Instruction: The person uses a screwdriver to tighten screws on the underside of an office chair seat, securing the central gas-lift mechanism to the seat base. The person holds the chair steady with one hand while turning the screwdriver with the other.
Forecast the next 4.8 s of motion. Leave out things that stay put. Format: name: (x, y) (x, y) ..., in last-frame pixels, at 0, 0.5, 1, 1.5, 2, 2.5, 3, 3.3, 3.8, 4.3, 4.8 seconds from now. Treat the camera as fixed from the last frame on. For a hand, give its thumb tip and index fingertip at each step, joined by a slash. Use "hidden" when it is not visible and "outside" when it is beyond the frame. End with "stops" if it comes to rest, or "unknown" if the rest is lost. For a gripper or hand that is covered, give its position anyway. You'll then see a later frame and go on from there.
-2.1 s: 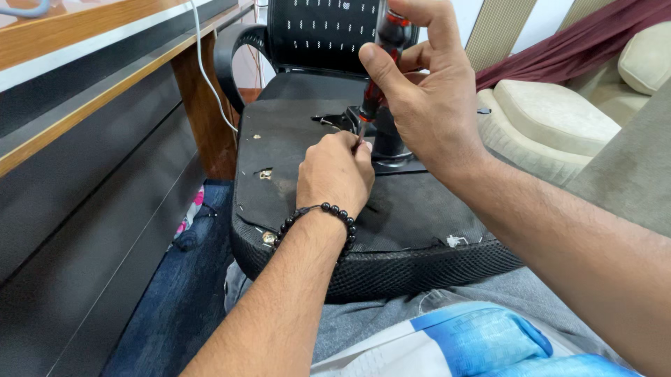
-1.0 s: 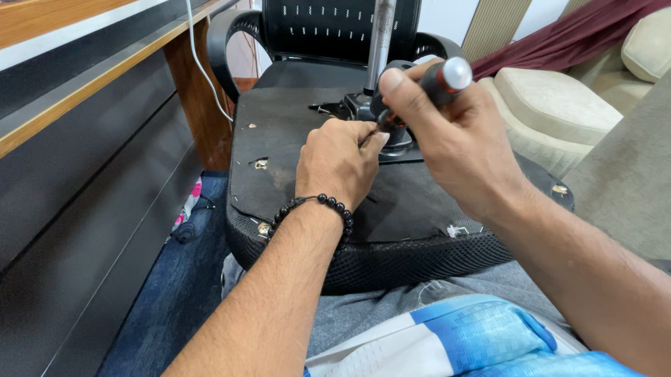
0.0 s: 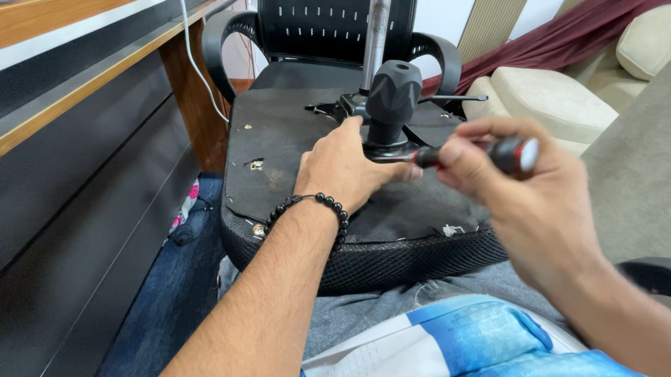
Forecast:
red and black screwdriver: (446, 157) (442, 180) (473, 155) (531, 83) (510, 93) (496, 84) (469, 73) (480, 68) (477, 73) stops
left hand: (416, 179)/(379, 148) (389, 182)/(356, 160) (435, 157)/(441, 148) (441, 171)/(434, 158) (434, 140)/(435, 131) (441, 149)/(440, 122) (447, 136)/(443, 142) (459, 132)/(448, 136) (464, 137)/(444, 139) (460, 139)/(445, 141) (458, 138)/(445, 139)
right hand: (454, 147)/(458, 134) (450, 181)/(451, 170) (461, 172)/(474, 135) (527, 78)/(519, 76) (505, 75)/(510, 79) (494, 66)/(489, 81) (510, 2)/(484, 13) (488, 17)/outside (479, 41)/outside (464, 51)/outside (482, 23)/outside

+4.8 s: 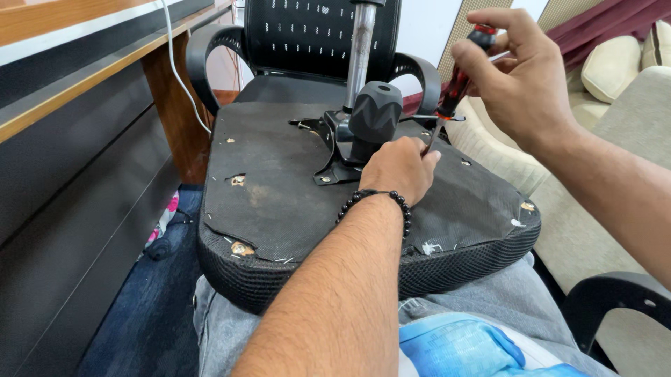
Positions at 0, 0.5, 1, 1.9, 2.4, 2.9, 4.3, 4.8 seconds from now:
left hand: (436, 155)/(425, 155) (430, 157)/(423, 153) (430, 161)/(424, 157) (423, 171)/(420, 160) (425, 169)/(421, 155) (422, 168)/(420, 155) (426, 167)/(420, 157) (427, 167)/(423, 159)
right hand: (456, 49)/(468, 11) (447, 59)/(481, 15) (455, 68)/(484, 16) (472, 51)/(468, 29) (462, 45)/(488, 28) (447, 57)/(456, 26) (486, 54)/(495, 22) (475, 59)/(493, 26)

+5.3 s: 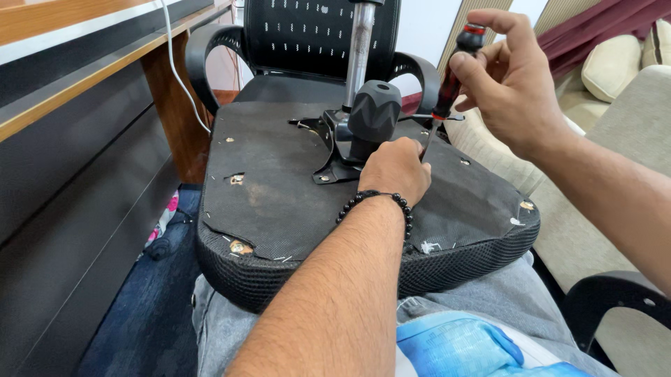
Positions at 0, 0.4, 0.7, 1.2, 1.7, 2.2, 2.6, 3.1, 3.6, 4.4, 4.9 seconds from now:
red and black screwdriver: (448, 93) (456, 93) (462, 96) (457, 95) (451, 96) (448, 91) (451, 93) (446, 95) (435, 95) (452, 94) (458, 92)
left hand: (427, 166)/(419, 152) (428, 165)/(420, 156) (429, 164)/(422, 158) (426, 159)/(422, 155) (432, 147)/(421, 161) (428, 152)/(420, 162) (434, 145)/(417, 165) (432, 149)/(419, 163) (432, 149)/(417, 163) (431, 151)/(421, 161) (429, 154)/(422, 160)
right hand: (458, 63)/(470, 20) (475, 65)/(491, 25) (468, 59)/(502, 25) (460, 62)/(494, 25) (454, 54)/(479, 30) (475, 59)/(470, 25) (453, 60)/(478, 21) (436, 62)/(473, 22) (441, 65)/(456, 22) (469, 63)/(469, 25) (485, 53)/(488, 24)

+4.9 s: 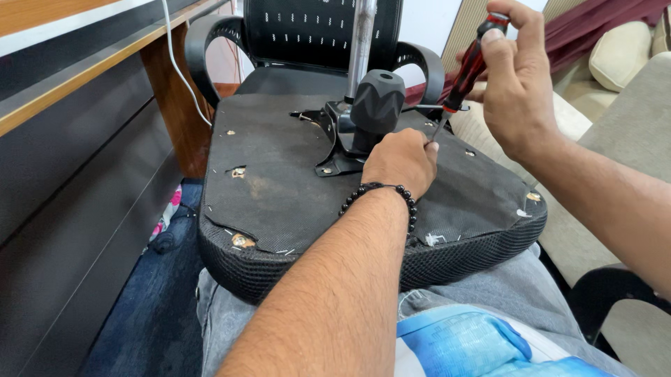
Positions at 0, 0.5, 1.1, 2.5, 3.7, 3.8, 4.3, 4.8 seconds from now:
red and black screwdriver: (463, 82) (477, 90) (462, 82) (461, 74) (456, 73) (452, 72) (464, 80) (450, 76)
left hand: (433, 146)/(426, 152) (449, 149)/(427, 158) (435, 146)/(422, 150) (431, 148)/(423, 155) (452, 151)/(438, 158) (451, 151)/(435, 161) (441, 154)/(422, 166) (442, 154)/(423, 167)
right hand: (492, 40)/(495, 10) (459, 63)/(456, 82) (463, 33)/(482, 10) (470, 25)/(465, 9) (479, 25)/(473, 8) (466, 28)/(458, 9) (464, 21)/(500, 19) (473, 16)/(451, 6)

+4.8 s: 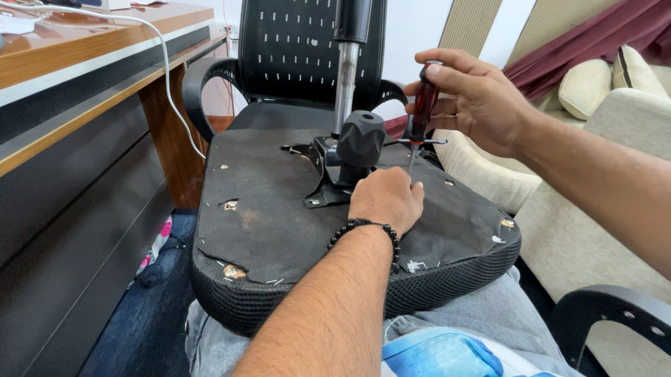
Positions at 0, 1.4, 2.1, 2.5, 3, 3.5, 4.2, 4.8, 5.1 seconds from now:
red and black screwdriver: (421, 117) (420, 116) (419, 119) (428, 124) (439, 125) (448, 128) (423, 121) (429, 122) (431, 124)
left hand: (420, 185)/(404, 196) (432, 196)/(406, 200) (421, 198)/(399, 173) (419, 197)/(400, 178) (418, 193)/(403, 184) stops
right hand: (437, 69)/(419, 59) (432, 45)/(416, 83) (420, 68)/(411, 73) (414, 75)/(451, 79) (445, 78)/(458, 90) (452, 65)/(458, 77) (423, 89)/(412, 73) (424, 80)/(438, 79) (419, 75)/(442, 85)

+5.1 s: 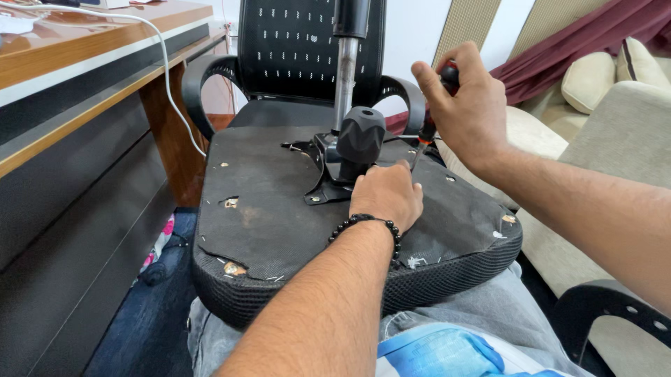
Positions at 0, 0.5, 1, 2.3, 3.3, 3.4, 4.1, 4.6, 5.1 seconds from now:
red and black screwdriver: (431, 119) (430, 117) (423, 113) (443, 123) (430, 123) (427, 120) (409, 113) stops
left hand: (418, 185)/(403, 178) (419, 185)/(401, 179) (421, 186)/(399, 177) (422, 186)/(404, 179) (419, 158)/(409, 174) (419, 159)/(408, 175) (415, 159)/(402, 177) (402, 181)/(397, 169) (401, 181)/(398, 168)
right hand: (418, 69)/(442, 80) (422, 69)/(431, 66) (412, 76)/(422, 64) (452, 25)/(482, 81) (426, 37)/(453, 85) (425, 31)/(436, 78) (389, 96)/(405, 63) (388, 97)/(394, 66) (387, 74)/(395, 68)

